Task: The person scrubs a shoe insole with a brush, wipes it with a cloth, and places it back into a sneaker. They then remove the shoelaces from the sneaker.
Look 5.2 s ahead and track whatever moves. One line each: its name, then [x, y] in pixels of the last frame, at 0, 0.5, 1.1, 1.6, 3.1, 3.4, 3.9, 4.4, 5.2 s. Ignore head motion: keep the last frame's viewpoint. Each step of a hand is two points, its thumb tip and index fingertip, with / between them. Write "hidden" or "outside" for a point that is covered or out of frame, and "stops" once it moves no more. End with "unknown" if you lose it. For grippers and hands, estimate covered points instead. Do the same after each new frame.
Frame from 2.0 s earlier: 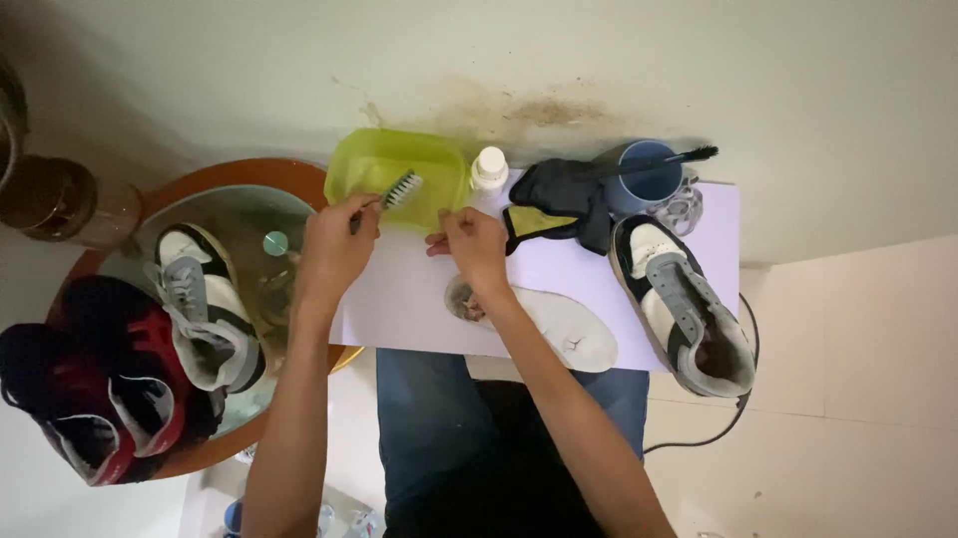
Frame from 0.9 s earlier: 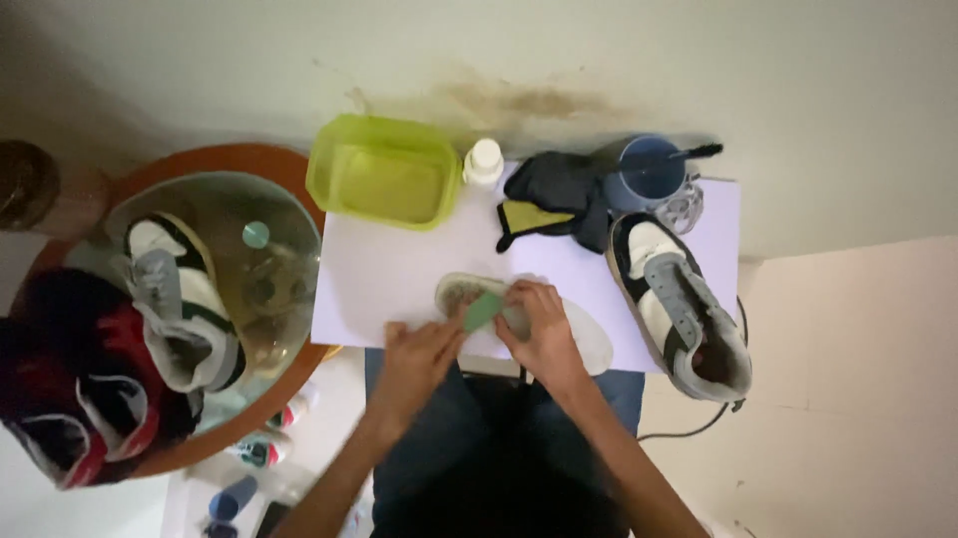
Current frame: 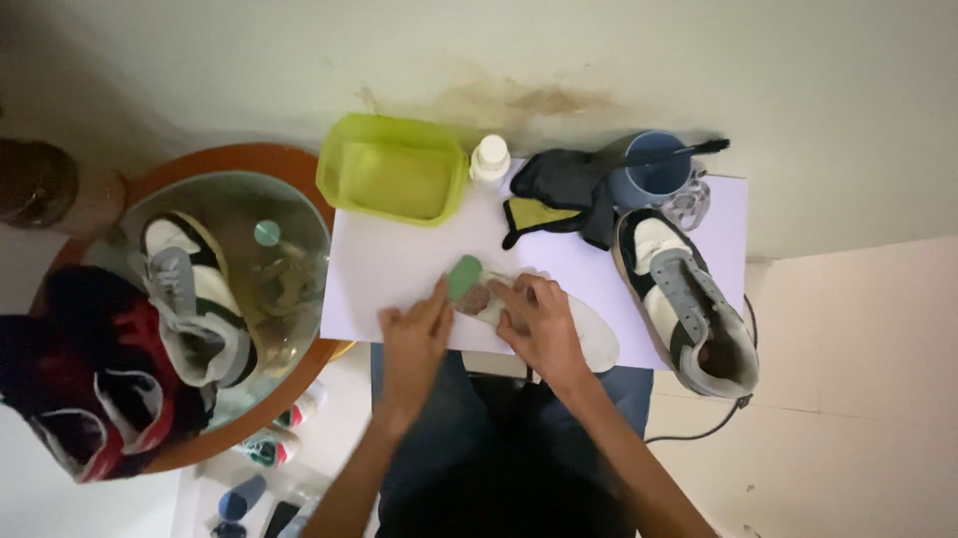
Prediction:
green scrub brush: [458, 287] [443, 318] [462, 271] [459, 300] [469, 272] [459, 305] [464, 280] [467, 260] [479, 329]
left hand: [452, 308]/[451, 278] [435, 337]/[432, 309] [458, 290]/[450, 268] [453, 322]/[448, 301] [461, 290]/[459, 267] [451, 327]/[447, 305] [461, 297]/[455, 275] [462, 276]/[457, 254] [478, 348]/[470, 326]
right hand: [505, 309]/[494, 290] [498, 312]/[477, 278] [500, 315]/[485, 278] [502, 311]/[485, 279] [503, 311]/[488, 276] [503, 310]/[486, 278] [502, 308]/[487, 279] [503, 313]/[490, 280] [510, 314]/[509, 302]

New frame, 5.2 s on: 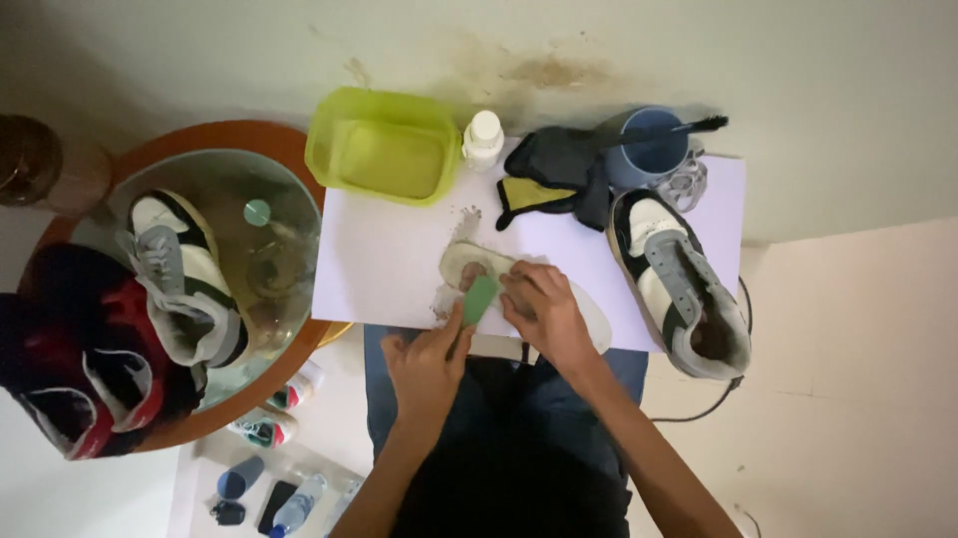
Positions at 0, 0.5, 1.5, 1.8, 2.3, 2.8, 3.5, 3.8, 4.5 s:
green scrub brush: [472, 309] [483, 281] [489, 260] [491, 255] [486, 255] [473, 284] [461, 265] [451, 251] [444, 267]
left hand: [470, 329]/[462, 306] [476, 294]/[471, 269] [487, 275]/[479, 252] [488, 272]/[480, 250] [483, 270]/[477, 250] [467, 305]/[464, 280] [459, 281]/[450, 260] [449, 266]/[438, 246] [428, 272]/[451, 280]
right hand: [503, 295]/[502, 282] [503, 292]/[499, 280] [505, 294]/[502, 284] [506, 294]/[504, 281] [505, 296]/[505, 285] [507, 291]/[505, 282] [512, 291]/[509, 278] [506, 302]/[508, 276] [498, 302]/[502, 245]

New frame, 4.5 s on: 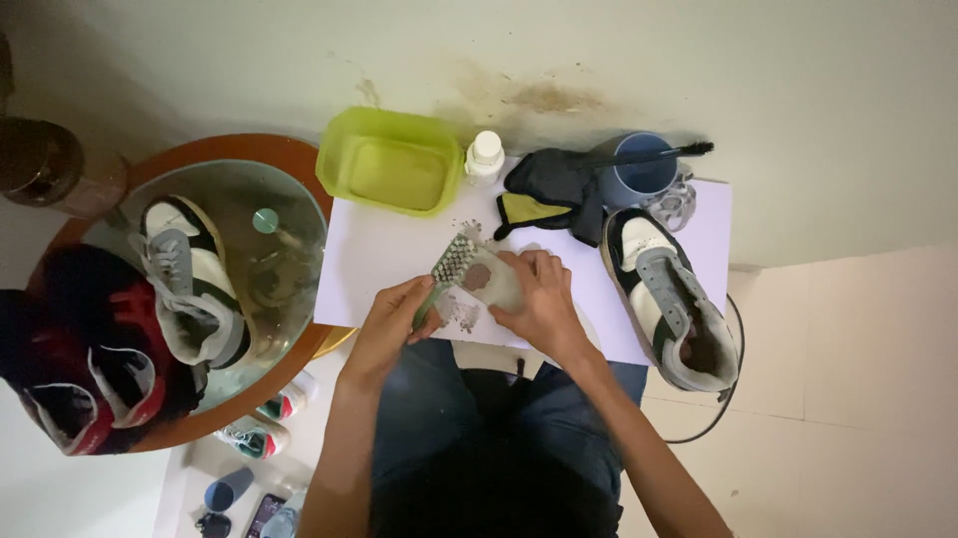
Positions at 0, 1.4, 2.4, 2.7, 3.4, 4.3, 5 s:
green scrub brush: [445, 275] [417, 257] [442, 218] [447, 226] [429, 223] [454, 216] [468, 252]
white shoe insole: [525, 303] [526, 300] [568, 287] [573, 282] [567, 286] [574, 283] [590, 271]
left hand: [429, 279]/[450, 287] [412, 268]/[413, 255] [421, 231]/[433, 226] [423, 235]/[439, 232] [412, 239]/[425, 232] [434, 227]/[445, 226] [447, 259]/[456, 256]
right hand: [495, 311]/[500, 256] [519, 281]/[534, 250] [578, 268]/[578, 254] [584, 260]/[585, 249] [578, 260]/[577, 249] [589, 256]/[577, 230] [540, 242]/[513, 230]

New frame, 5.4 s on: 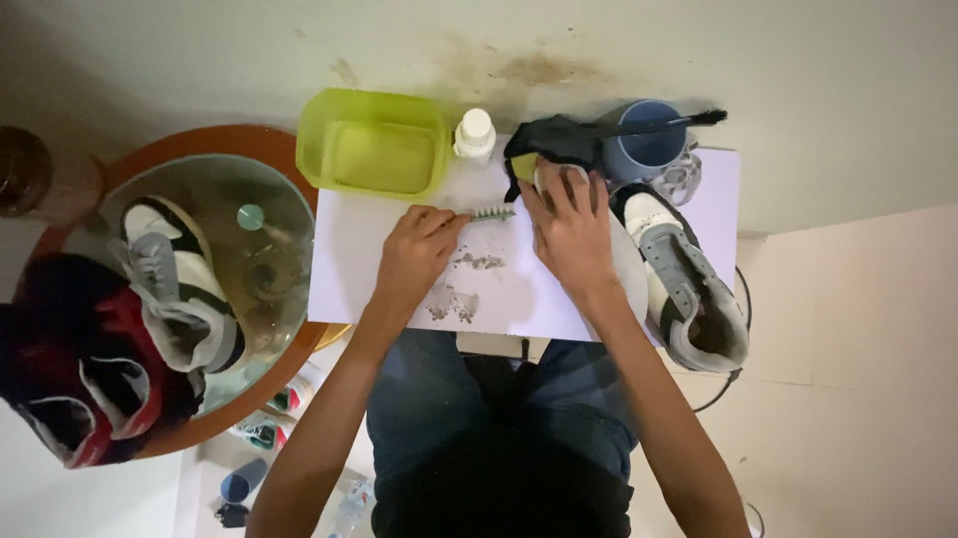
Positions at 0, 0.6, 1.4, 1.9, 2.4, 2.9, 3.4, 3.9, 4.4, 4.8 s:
green scrub brush: [476, 215] [473, 214] [467, 254] [457, 237] [434, 239] [468, 261] [502, 234] [499, 258] [473, 289] [414, 271]
left hand: [457, 222]/[468, 219] [449, 223]/[465, 217] [448, 259]/[460, 253] [441, 245]/[453, 226] [424, 251]/[432, 232] [457, 275]/[469, 255] [487, 233]/[508, 230] [474, 254]/[504, 252] [448, 298]/[475, 282] [408, 289]/[414, 271]
right hand: [538, 208]/[520, 186] [528, 225]/[505, 206] [505, 256]/[491, 249] [484, 237]/[468, 229] [529, 246]/[508, 229] [540, 244]/[512, 221] [556, 250]/[527, 212] stops

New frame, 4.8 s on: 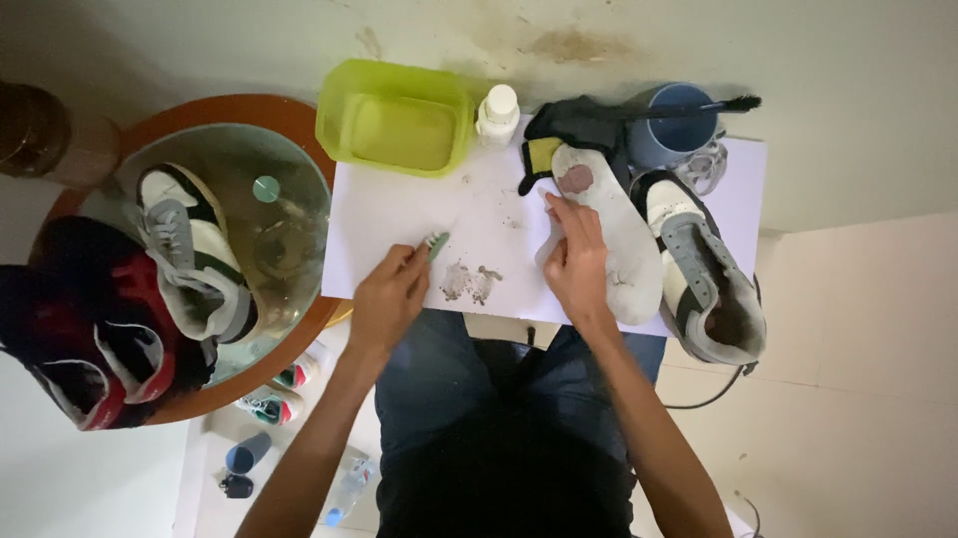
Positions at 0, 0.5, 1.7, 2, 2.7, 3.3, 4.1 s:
green scrub brush: [431, 250] [494, 271] [443, 264] [444, 257] [467, 274] [449, 294] [439, 284]
left hand: [424, 267]/[431, 249] [486, 290]/[496, 270] [441, 283]/[442, 257] [436, 278]/[443, 259] [468, 290]/[464, 264] [427, 299]/[453, 291] [459, 297]/[468, 293]

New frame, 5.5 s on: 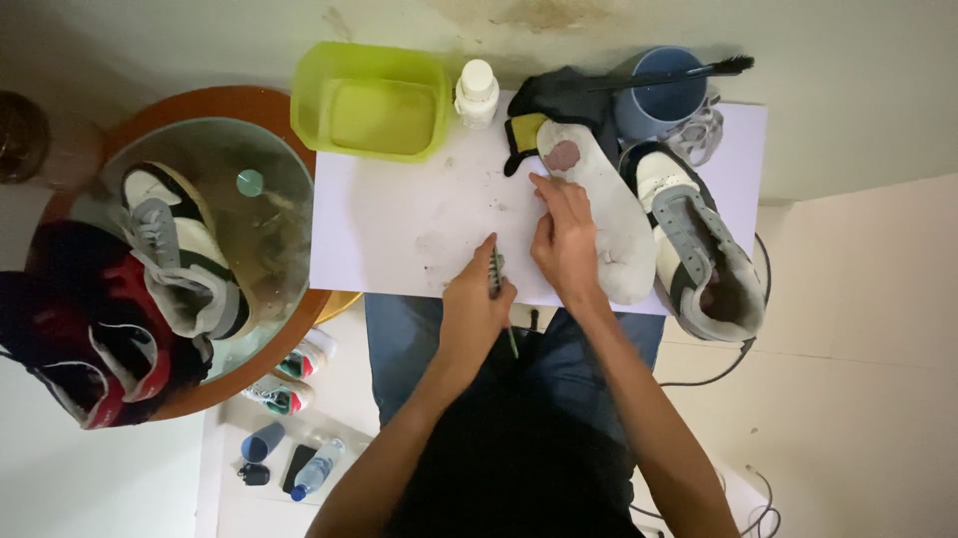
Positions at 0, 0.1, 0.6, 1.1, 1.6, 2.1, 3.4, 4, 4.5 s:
green scrub brush: [498, 291] [494, 285] [445, 173] [509, 228] [501, 308] [496, 278] [486, 279] [484, 264] [457, 236]
left hand: [502, 281]/[491, 236] [501, 278]/[490, 228] [436, 187]/[444, 167] [488, 235]/[500, 240] [484, 305]/[505, 306] [485, 282]/[501, 267] [467, 283]/[493, 274] [468, 269]/[489, 251] [442, 248]/[458, 226]
right hand: [552, 207]/[532, 175] [551, 206]/[533, 176] [550, 207]/[531, 177] [559, 208]/[534, 176] [559, 209]/[532, 175] [557, 208]/[533, 173] [532, 215]/[507, 198] [532, 214]/[509, 197] [558, 204]/[535, 179]

